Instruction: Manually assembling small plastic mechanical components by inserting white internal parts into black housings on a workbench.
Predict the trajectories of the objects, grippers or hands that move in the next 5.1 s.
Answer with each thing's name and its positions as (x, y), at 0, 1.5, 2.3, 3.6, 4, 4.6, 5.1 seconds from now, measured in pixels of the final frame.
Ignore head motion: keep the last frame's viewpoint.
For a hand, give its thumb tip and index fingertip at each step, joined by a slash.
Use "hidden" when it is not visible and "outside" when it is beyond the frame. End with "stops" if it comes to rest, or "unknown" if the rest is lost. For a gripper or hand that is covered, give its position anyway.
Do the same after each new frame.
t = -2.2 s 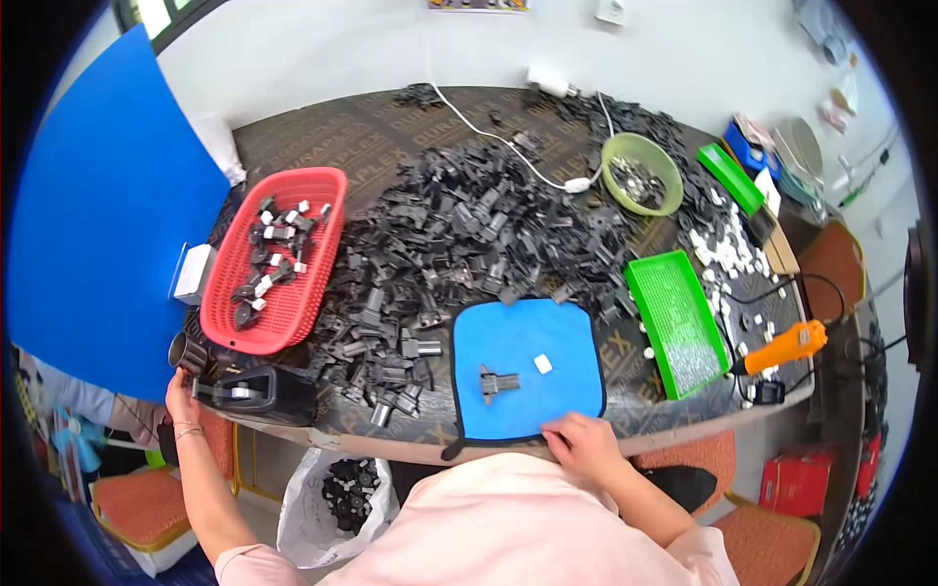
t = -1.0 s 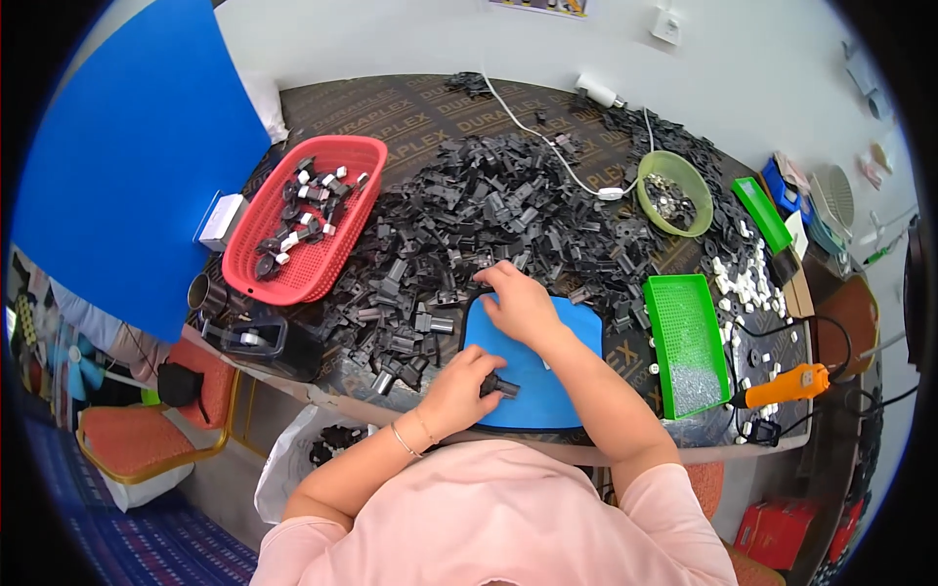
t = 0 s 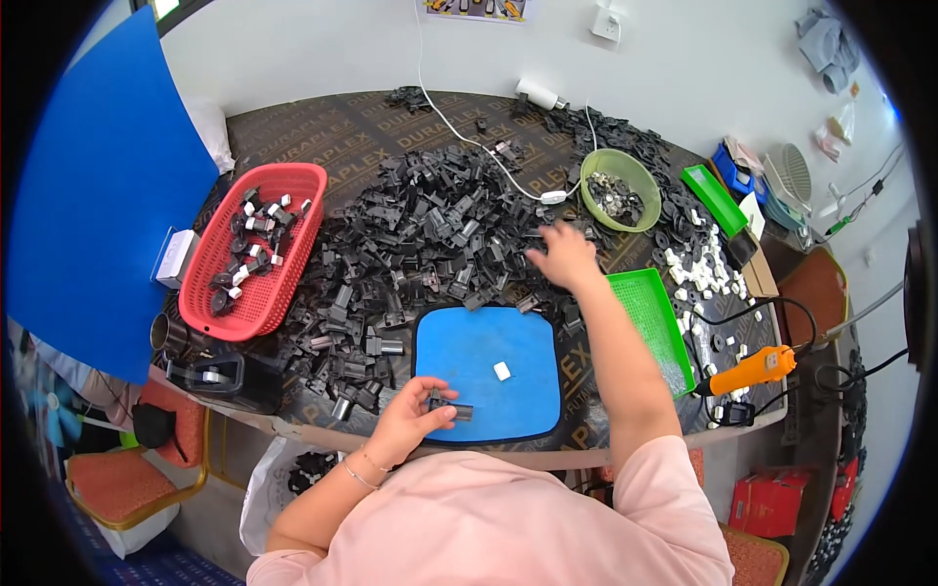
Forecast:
black plastic housing: (448, 410) (453, 390) (457, 420) hidden (472, 383) (494, 405) (494, 405)
black plastic housing: hidden hidden hidden hidden hidden (386, 317) (422, 378)
left hand: (451, 415)/(446, 387) (414, 362)/(448, 360) (445, 428)/(449, 403) (475, 406)/(487, 394) (461, 398)/(461, 355) (389, 324)/(390, 311) (431, 400)/(424, 359)
right hand: (530, 253)/(540, 233) (490, 399)/(472, 374) (477, 422)/(478, 409) (479, 406)/(478, 387) (485, 408)/(491, 395) (581, 314)/(581, 305) (581, 263)/(579, 250)

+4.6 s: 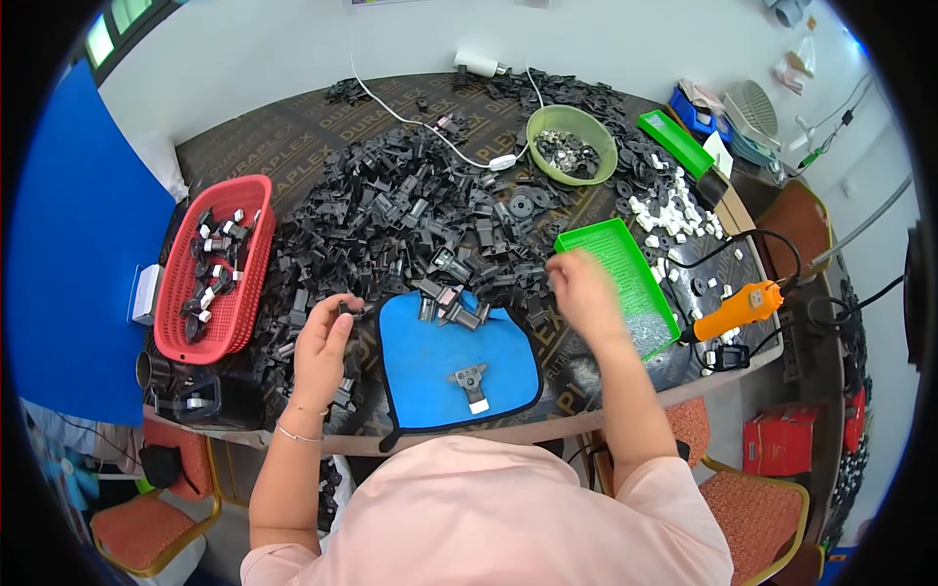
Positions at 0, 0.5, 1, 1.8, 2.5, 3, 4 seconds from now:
black plastic housing: (349, 309) (395, 366) (435, 370) (430, 364) (401, 376) (406, 386) (407, 397)
left hand: (351, 316)/(353, 303) (406, 387)/(394, 346) (408, 348)/(428, 352) (421, 372)/(426, 352) (397, 385)/(395, 365) (406, 394)/(400, 376) (401, 405)/(395, 388)
right hand: (551, 277)/(550, 268) (547, 225)/(542, 212) (455, 362)/(455, 342) (443, 367)/(451, 344) (546, 303)/(549, 282) (650, 213)/(676, 215) (632, 209)/(645, 207)

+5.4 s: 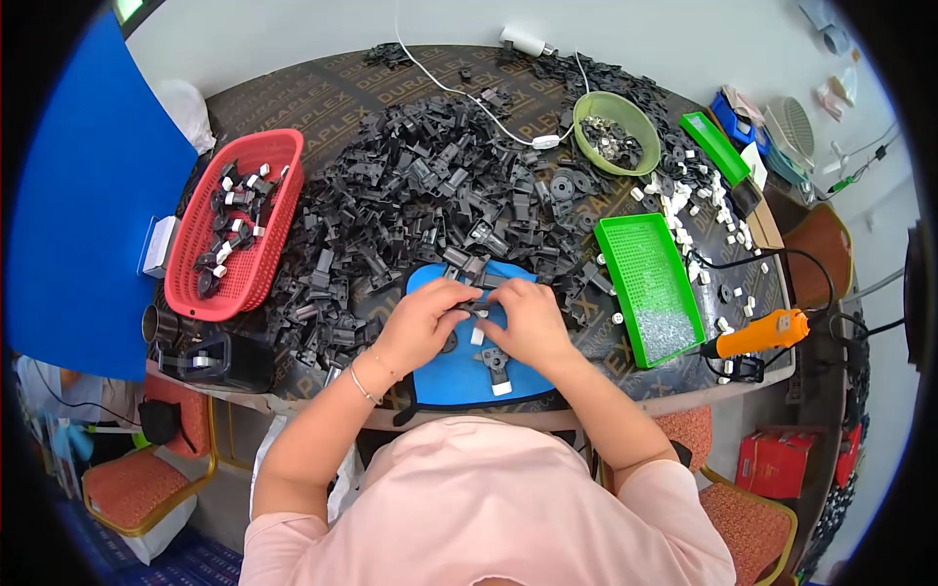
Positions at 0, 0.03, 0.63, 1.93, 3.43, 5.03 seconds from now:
white thermos bottle: (525, 41) (525, 41) (525, 41) (525, 41) (525, 41) (472, 37)
black plastic housing: (475, 306) (476, 304) (488, 307) (515, 328) stops
left hand: (462, 317)/(475, 295) (463, 316)/(477, 294) (474, 320)/(488, 300) (415, 328)/(414, 310) (426, 369)/(431, 345) (419, 447)/(435, 426)
right hand: (487, 326)/(490, 306) (487, 325)/(491, 305) (490, 330)/(490, 312) (515, 283)/(509, 266) (570, 189)/(567, 176) (468, 39)/(460, 34)

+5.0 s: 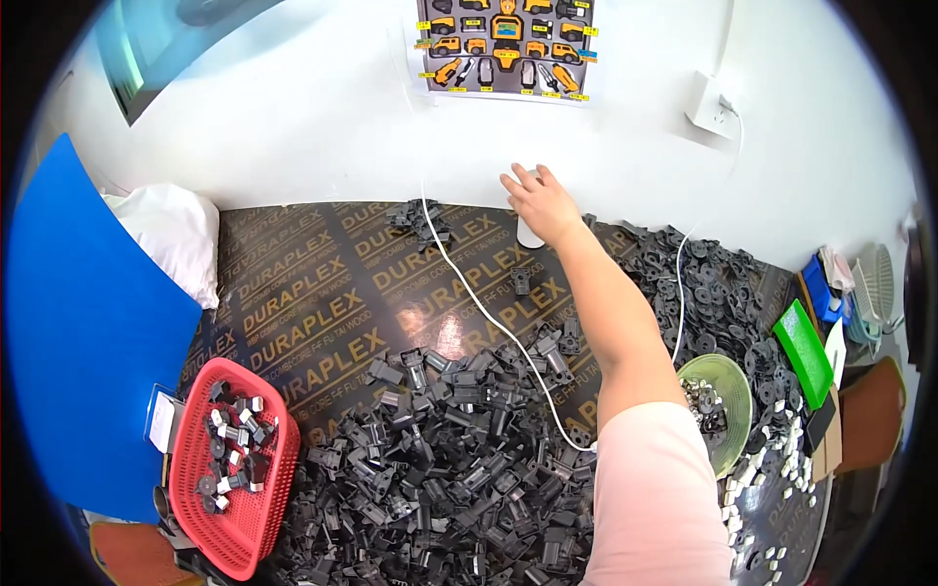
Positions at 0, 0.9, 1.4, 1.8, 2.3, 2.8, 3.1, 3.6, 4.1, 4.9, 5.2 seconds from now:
white cable with inline switch: (604, 439) (604, 439) (602, 451) (602, 474) (601, 506) (600, 541) stops
right hand: (525, 209)/(515, 199) (550, 377)/(565, 338) (550, 439)/(547, 357) (574, 477)/(556, 420) (561, 558)/(563, 521) (566, 538)/(572, 519) outside outside outside outside outside

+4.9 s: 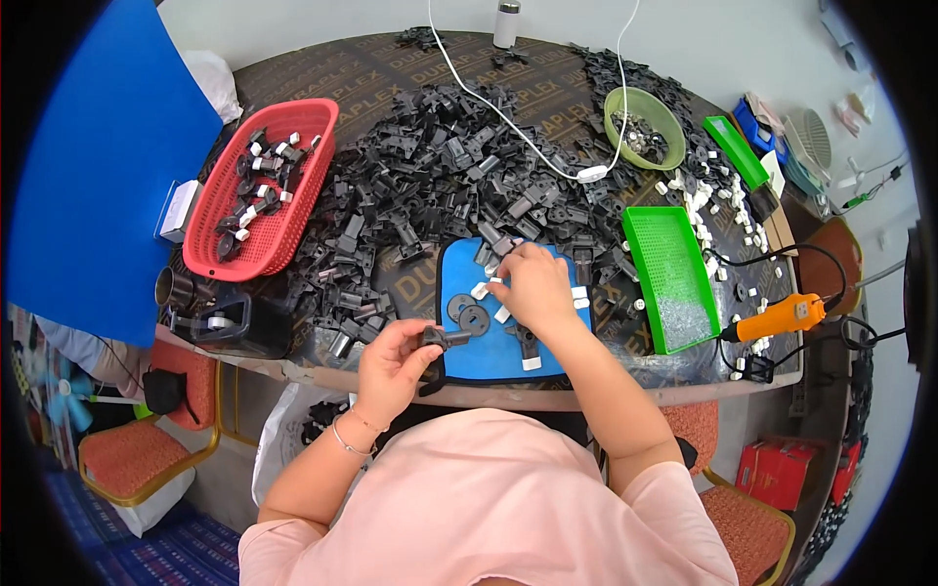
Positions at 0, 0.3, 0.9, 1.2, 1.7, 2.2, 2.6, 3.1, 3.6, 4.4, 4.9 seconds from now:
black plastic housing: (441, 338) (436, 334) (493, 359) (492, 363) (492, 370) (489, 377) stops
white plastic cap: (494, 277) (479, 353) (494, 364) (502, 369) (514, 378) stops
black plastic housing: hidden hidden hidden hidden hidden hidden hidden (457, 304) (447, 329) (501, 336) (499, 353)
left hand: (436, 350)/(431, 325) (429, 346)/(423, 316) (475, 370)/(489, 350) (486, 375)/(499, 357) (497, 371)/(478, 353) (451, 348)/(439, 335) (466, 332)/(473, 311) (464, 311)/(470, 266) (448, 334)/(449, 318) (466, 300)/(500, 308) (488, 363)/(500, 341)
right hand: (495, 287)/(510, 277) (480, 357)/(484, 338) (497, 375)/(501, 355) (535, 371)/(548, 349) (534, 366)/(535, 343) (551, 321)/(560, 296) (524, 274)/(518, 254) (472, 321)/(467, 296) (577, 245)/(579, 216) (520, 342)/(517, 318) (511, 361)/(512, 350)

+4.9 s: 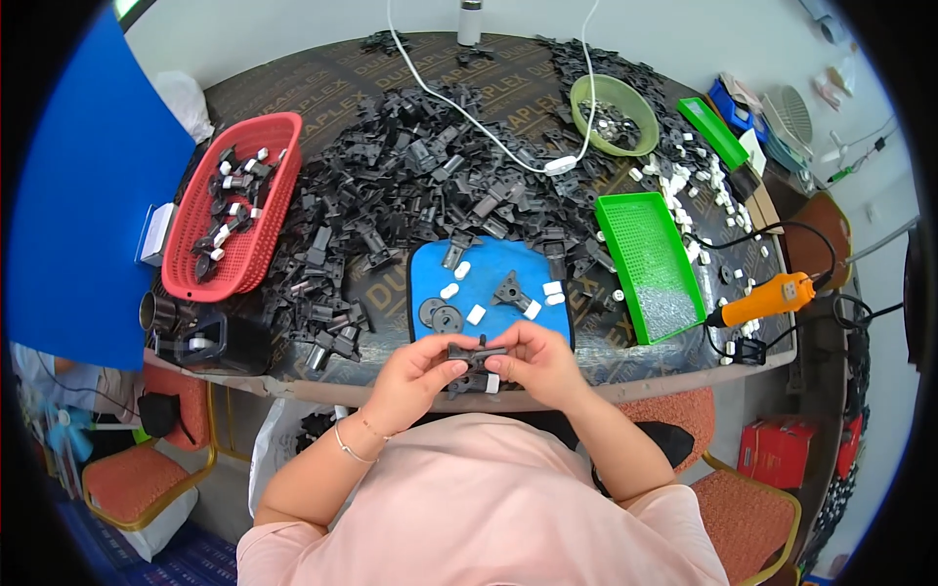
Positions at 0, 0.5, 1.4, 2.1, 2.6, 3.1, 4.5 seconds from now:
black plastic housing: (473, 356) (464, 352) hidden (553, 353) stops
white plastic cap: (555, 299) (549, 296) hidden (571, 368) stops
black plastic housing: hidden hidden hidden hidden (419, 309) (427, 324) (400, 334)
left hand: (463, 367)/(474, 344) (463, 363)/(467, 336) (542, 361)/(551, 350) (451, 326)/(447, 293) (432, 322)/(426, 297) (413, 327)/(423, 307) (386, 343)/(392, 323)
right hand: (487, 363)/(488, 352) (557, 310)/(550, 294) (541, 352)/(540, 336) (566, 330)/(570, 317) (564, 264)/(572, 234) (554, 322)/(557, 293) (575, 182)/(559, 176)

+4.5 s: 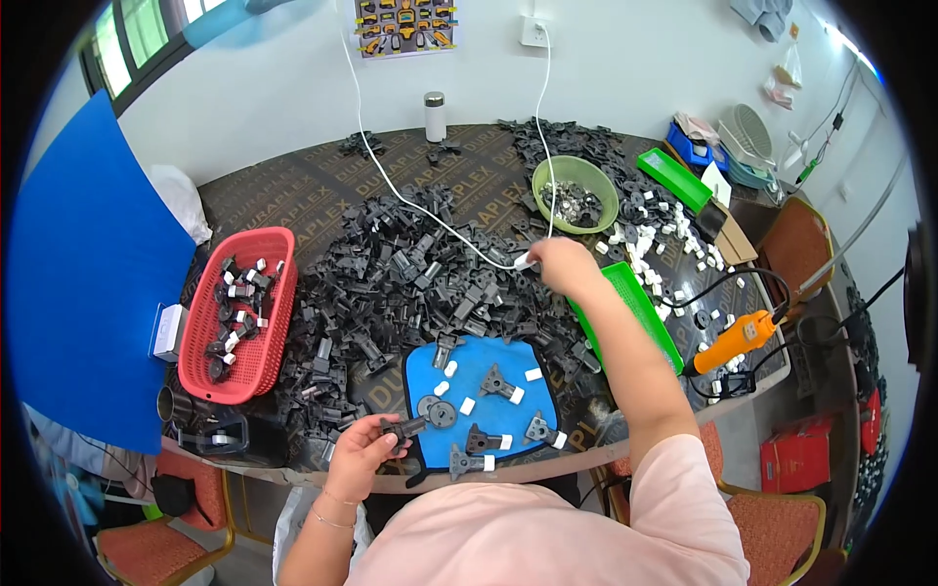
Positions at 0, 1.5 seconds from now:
black plastic housing: (403, 428) (458, 434)
left hand: (392, 436)/(395, 419) (449, 444)/(452, 422)
right hand: (546, 270)/(531, 266) (472, 436)/(470, 424)

